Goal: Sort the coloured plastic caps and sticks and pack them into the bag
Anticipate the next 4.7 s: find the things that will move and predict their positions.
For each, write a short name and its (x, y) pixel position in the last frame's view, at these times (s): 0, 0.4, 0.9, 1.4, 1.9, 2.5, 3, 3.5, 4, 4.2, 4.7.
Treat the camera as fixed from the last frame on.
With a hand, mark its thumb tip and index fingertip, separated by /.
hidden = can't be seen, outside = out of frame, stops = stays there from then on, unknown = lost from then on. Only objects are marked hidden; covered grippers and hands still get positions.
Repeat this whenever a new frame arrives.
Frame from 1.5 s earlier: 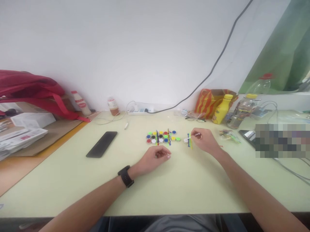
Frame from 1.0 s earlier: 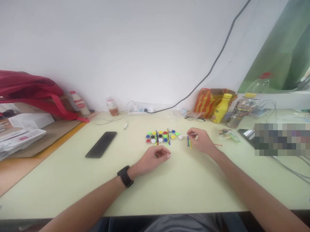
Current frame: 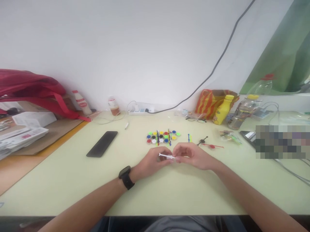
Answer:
white plastic cap: (172, 159) (169, 154) (169, 157) (170, 157) (170, 149) stops
white plastic stick: (167, 156) (165, 155) (172, 155) (172, 157) (172, 154) (171, 150) stops
left hand: (173, 161)/(172, 159) (173, 159)/(174, 155) (172, 159)/(170, 156) (173, 161)/(172, 159) (170, 153)/(168, 149) (169, 150)/(167, 147) (169, 152)/(168, 148) (168, 149)/(167, 146) (168, 148)/(166, 145) (169, 148)/(167, 146) (169, 150)/(168, 147)
right hand: (176, 160)/(175, 158) (174, 156)/(174, 158) (176, 156)/(176, 158) (176, 155)/(176, 157) (179, 146)/(175, 141) (176, 148)/(181, 156) (173, 154)/(176, 151) (175, 150)/(177, 131) (180, 143)/(185, 157) (175, 150)/(177, 152) (174, 152)/(173, 146)

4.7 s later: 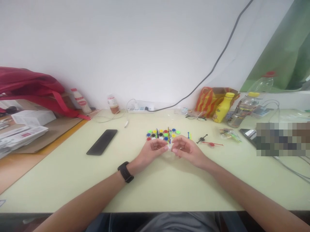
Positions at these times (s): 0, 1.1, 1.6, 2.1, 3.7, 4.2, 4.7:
white plastic cap: (170, 146) (171, 147) (186, 133) hidden (213, 136) stops
white plastic stick: (171, 149) (172, 153) (188, 134) hidden (213, 134) stops
left hand: (169, 148)/(168, 146) (171, 151)/(171, 148) (173, 160)/(173, 158) (173, 158)/(168, 161) unknown
right hand: (174, 150)/(173, 144) (172, 152)/(173, 149) (188, 133)/(187, 135) (212, 135)/(215, 137) unknown

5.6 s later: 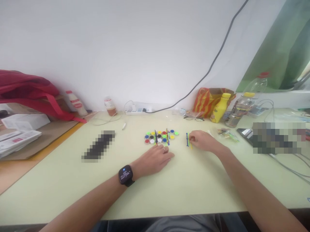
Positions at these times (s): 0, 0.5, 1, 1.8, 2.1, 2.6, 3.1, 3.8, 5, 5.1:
yellow plastic cap: (172, 137) (172, 137) (172, 137) (174, 139) (173, 151) (166, 154) (165, 147) (167, 151) stops
yellow plastic stick: (190, 141) (192, 139) (182, 137) (182, 138) (181, 146) (176, 147) (171, 146) (166, 151) (169, 150) (169, 150)
left hand: (170, 159)/(173, 159) (170, 159)/(173, 158) (169, 159)/(173, 158) (168, 158)/(170, 158) (170, 160)/(172, 150) (168, 158)/(167, 154) (169, 153)/(168, 148) (170, 156)/(173, 150) (166, 153)/(171, 151) (166, 153)/(171, 151)
right hand: (194, 142)/(193, 143) (195, 136)/(195, 138) (183, 138)/(179, 137) (184, 141)/(180, 141) (183, 148)/(182, 151) (178, 150)/(178, 154) (176, 146)/(167, 139) (173, 154)/(165, 147) (174, 151)/(173, 153) (174, 150)/(173, 153)

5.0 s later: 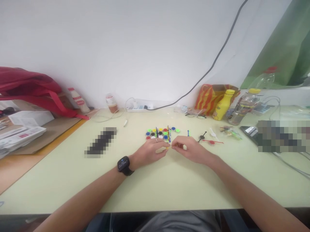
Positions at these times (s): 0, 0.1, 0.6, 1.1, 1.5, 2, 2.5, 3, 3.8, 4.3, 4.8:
yellow plastic cap: (168, 148) (168, 148) (169, 144) (169, 142) (169, 144) (168, 140) stops
left hand: (166, 150)/(171, 148) (167, 150)/(171, 148) (170, 147)/(170, 143) (169, 145)/(167, 141) (169, 146)/(167, 141) (167, 143)/(165, 140) stops
right hand: (175, 148)/(174, 150) (175, 147)/(174, 150) (176, 138)/(175, 138) (178, 139)/(175, 140) (172, 143)/(176, 142) (175, 137)/(175, 128) (180, 131)/(182, 140) (172, 143)/(172, 135) (174, 141)/(178, 145) (172, 144)/(172, 136) (175, 139)/(183, 153)

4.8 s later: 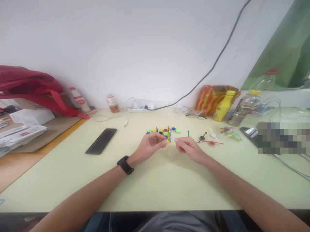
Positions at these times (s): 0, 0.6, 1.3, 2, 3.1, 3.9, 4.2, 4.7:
yellow plastic cap: (168, 142) (168, 142) (168, 142) (189, 126) hidden hidden hidden hidden
yellow plastic stick: (169, 144) (170, 144) (170, 144) (194, 130) hidden hidden hidden hidden
blue plastic stick: (188, 133) (188, 133) (188, 133) (188, 133) (188, 136) (182, 130) stops
left hand: (167, 144)/(166, 141) (168, 144)/(166, 141) (168, 144)/(166, 141) (169, 144)/(168, 142) (169, 156)/(171, 157) stops
right hand: (175, 139)/(183, 153) (171, 144)/(173, 137) (171, 144)/(173, 142) (190, 128)/(189, 128) (189, 133)/(189, 136) (186, 131)/(181, 130) (188, 133)/(183, 133) (189, 131)/(184, 132)

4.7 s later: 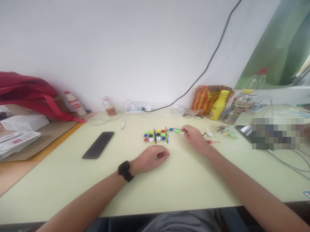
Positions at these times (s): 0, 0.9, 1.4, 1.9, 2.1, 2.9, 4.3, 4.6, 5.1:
blue plastic cap: (171, 130) (174, 137) (167, 156) (166, 148) (166, 146) (166, 148) (166, 140) stops
blue plastic stick: (179, 130) (180, 135) (173, 152) (165, 143) (162, 147) (167, 147) (167, 142) stops
left hand: (168, 157)/(169, 158) (167, 153)/(169, 150) (169, 160)/(170, 157) (170, 154)/(169, 146) (169, 151)/(169, 145) (166, 152)/(168, 149) (165, 144)/(165, 140) stops
right hand: (187, 131)/(182, 132) (186, 136)/(181, 137) (179, 148)/(175, 152) (171, 144)/(169, 146) (171, 147)/(170, 144) (170, 145)/(170, 145) (175, 135)/(176, 149) (176, 134)/(174, 142) (172, 141)/(168, 129)

